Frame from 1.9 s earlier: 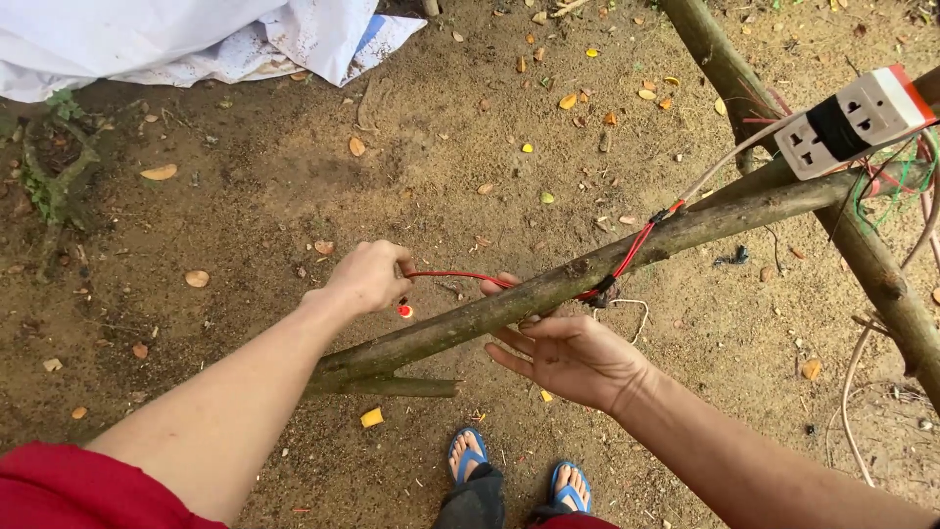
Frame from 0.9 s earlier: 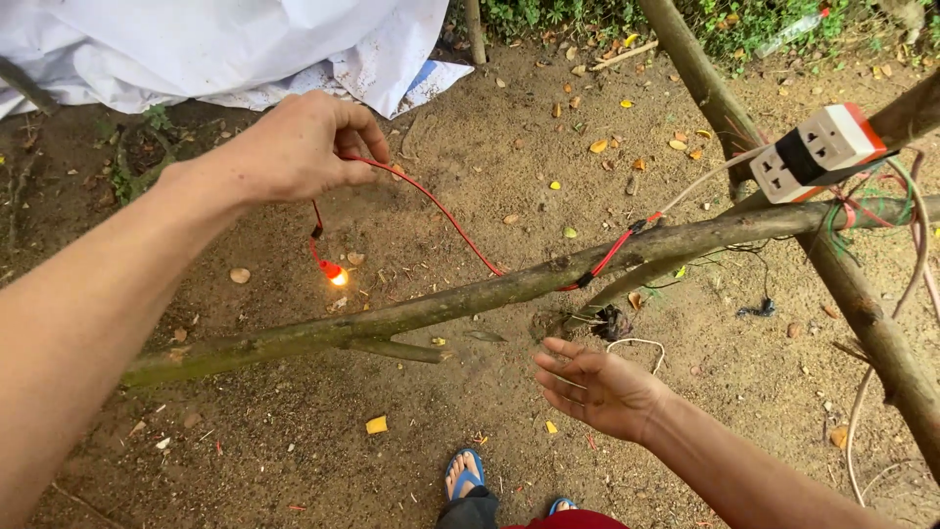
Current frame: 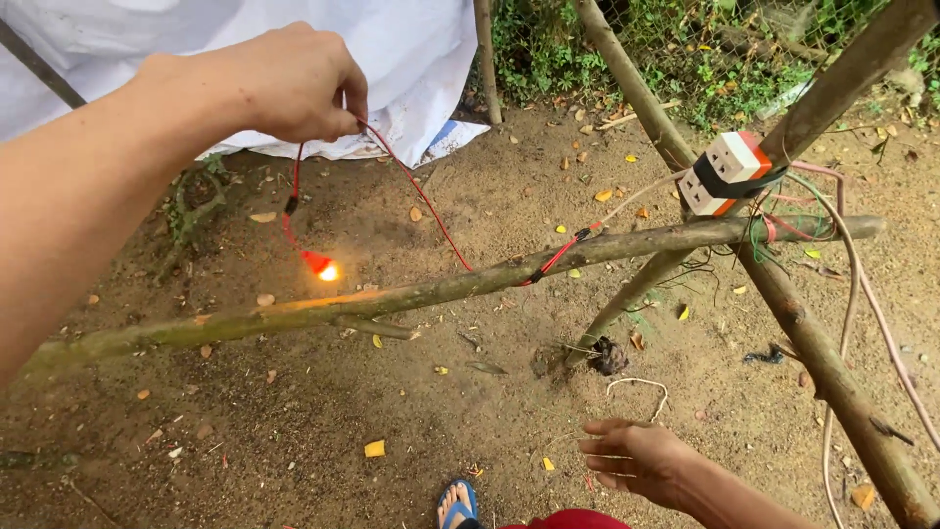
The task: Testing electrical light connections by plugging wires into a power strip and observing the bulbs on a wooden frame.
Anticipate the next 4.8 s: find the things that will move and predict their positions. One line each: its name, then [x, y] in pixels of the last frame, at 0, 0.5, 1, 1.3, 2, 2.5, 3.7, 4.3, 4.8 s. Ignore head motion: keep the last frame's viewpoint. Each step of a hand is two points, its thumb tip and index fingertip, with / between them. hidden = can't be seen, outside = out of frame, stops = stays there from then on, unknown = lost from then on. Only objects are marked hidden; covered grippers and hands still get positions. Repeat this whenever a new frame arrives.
small light bulb on a red wire: [320, 264] [259, 269] [322, 324] [405, 379] [490, 427] [456, 358] [410, 365] [409, 379] [402, 372]
left hand: [350, 127]/[352, 129] [394, 119]/[398, 119] [428, 133]/[424, 131] [436, 157]/[428, 161] [470, 269]/[462, 253] [444, 265]/[437, 261] [366, 271]/[366, 268] [367, 277]/[365, 259] [363, 282]/[366, 248]
right hand: [605, 440]/[588, 432] [615, 450]/[596, 442] [630, 462]/[610, 459] [643, 477]/[623, 471] [655, 512]/[638, 505] [664, 526]/[648, 518] [625, 478]/[613, 474] [547, 365]/[535, 373] [528, 196]/[514, 197]

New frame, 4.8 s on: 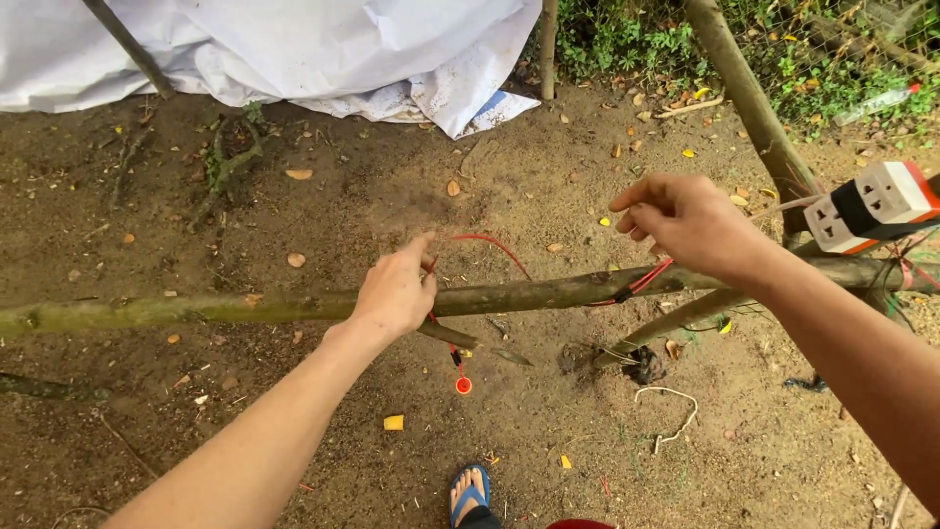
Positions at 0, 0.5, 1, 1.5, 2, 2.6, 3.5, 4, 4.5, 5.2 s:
left hand: [431, 283]/[434, 243] [431, 289]/[461, 296] [426, 287]/[465, 297] [433, 284]/[454, 292] [437, 286]/[458, 290] [438, 283]/[459, 290] [446, 283]/[458, 285] [451, 294]/[452, 284] [442, 288]/[446, 272] [418, 302]/[411, 261]
right hand: [639, 215]/[618, 212] [637, 215]/[618, 215] [709, 301]/[690, 307] [618, 324]/[610, 330] [604, 320]/[597, 323] [603, 294]/[599, 292] [635, 271]/[624, 274] [651, 313]/[648, 312] [658, 399]/[644, 392] [653, 445]/[636, 442]

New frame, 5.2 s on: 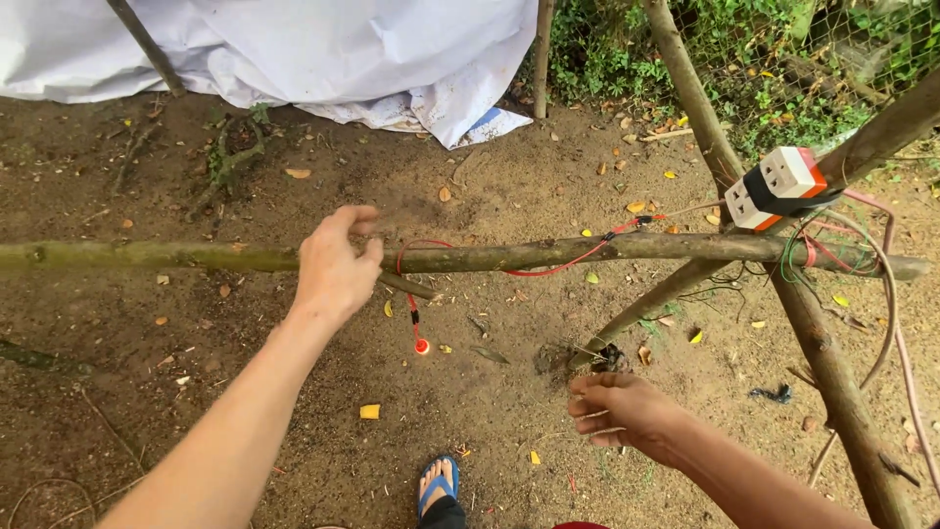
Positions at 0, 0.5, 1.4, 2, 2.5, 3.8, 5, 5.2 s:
small light bulb on a red wire: [421, 345] [421, 345] [421, 345] [417, 332] [498, 351] [523, 382] [515, 371] [514, 360]
left hand: [381, 247]/[378, 213] [310, 466]/[310, 444] [406, 254]/[389, 257] [440, 249]/[424, 263] [499, 200]/[494, 206] [508, 202]/[497, 209] [360, 162]/[371, 174] [366, 169]/[375, 181]
right hand: [587, 393]/[573, 393] [615, 445]/[605, 444] [638, 502]/[633, 505] [614, 469]/[608, 474] [617, 469]/[609, 475] [528, 244]/[532, 243] [528, 204]/[536, 202] [526, 200]/[537, 200]

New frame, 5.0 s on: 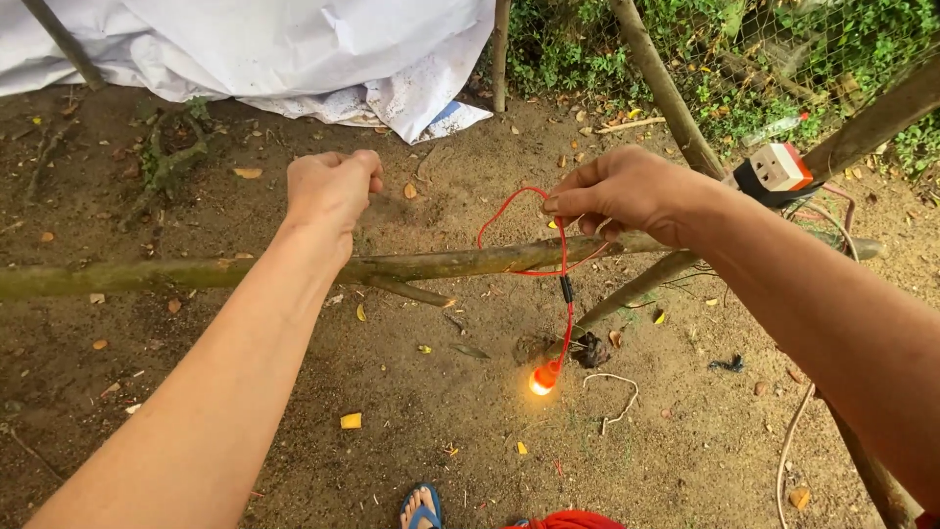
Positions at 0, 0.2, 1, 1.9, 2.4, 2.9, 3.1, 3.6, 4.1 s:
small light bulb on a red wire: [545, 376] [543, 365] [531, 355] [531, 329] [520, 326] [504, 325] [498, 320] [527, 306] [522, 291]
left hand: [371, 169]/[383, 182] [376, 176]/[384, 189] [379, 213]/[386, 222] [536, 165]/[524, 174] [539, 150]/[525, 167] [540, 189]/[526, 196] [532, 182]/[519, 191] [534, 157]/[525, 170] [522, 151]/[516, 164]
right hand: [556, 209]/[559, 206] [554, 206]/[558, 203] [545, 197]/[553, 201] [544, 155]/[550, 157] [533, 154]/[533, 161] [527, 161]/[528, 169] [531, 157]/[531, 164] [607, 151]/[599, 155] [656, 142]/[640, 145]

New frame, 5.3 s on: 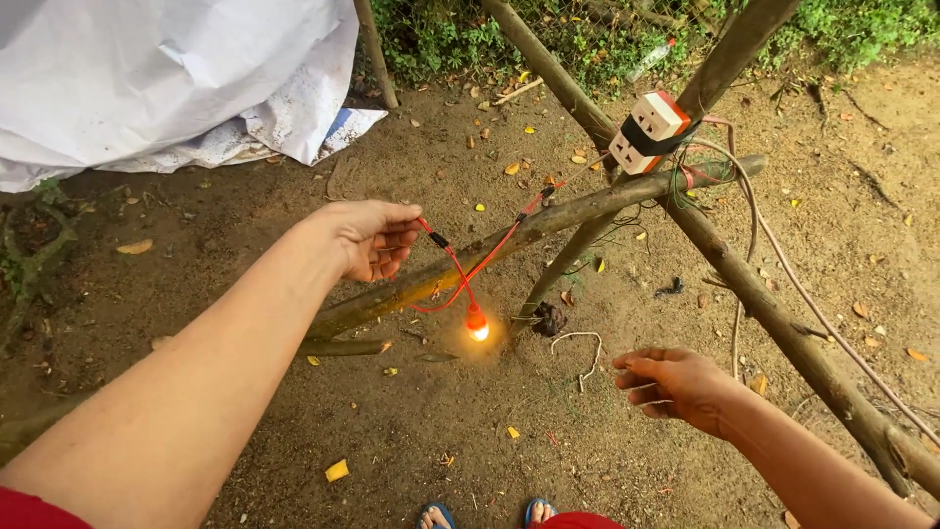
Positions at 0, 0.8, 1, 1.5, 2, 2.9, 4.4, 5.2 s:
small light bulb on a red wire: [476, 322] [444, 355] [434, 368] [343, 445] [325, 421] [273, 424] [218, 434] [195, 429]
left hand: [424, 212]/[416, 225] [373, 231]/[365, 250] [346, 246]/[340, 263] [277, 294]/[281, 314] [247, 304]/[253, 319] [238, 307]/[237, 324] [242, 308]/[231, 340] [258, 321]/[252, 326]
right hand: [634, 365]/[618, 369] [594, 379]/[582, 382] [596, 376]/[586, 381] [586, 379]/[576, 385] [569, 376]/[564, 380] [526, 375]/[521, 382] [507, 374]/[508, 377] [484, 298]/[499, 324]

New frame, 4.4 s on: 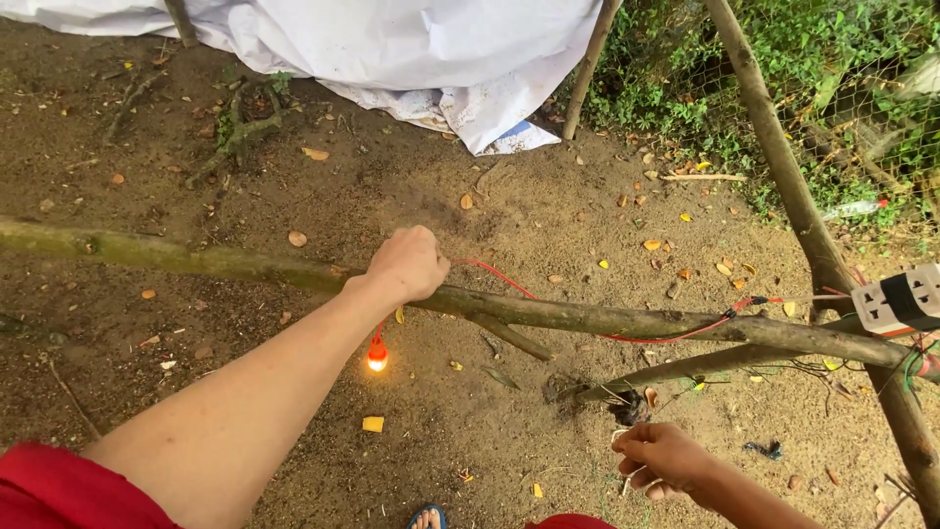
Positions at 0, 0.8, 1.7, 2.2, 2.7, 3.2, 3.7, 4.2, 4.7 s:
left hand: [442, 262]/[429, 285] [456, 281]/[446, 282] [445, 288]/[445, 269] [371, 251]/[371, 244] [389, 505]/[384, 493] [518, 509]/[507, 479] [504, 270]/[502, 249] [467, 269]/[470, 272] [459, 282]/[465, 283]
right hand: [620, 449]/[617, 452] [666, 373]/[665, 404] [564, 364]/[577, 393] [543, 398]/[558, 422] [622, 503]/[628, 515] outside [744, 384]/[716, 385] [614, 287]/[605, 283] [606, 289]/[595, 289]

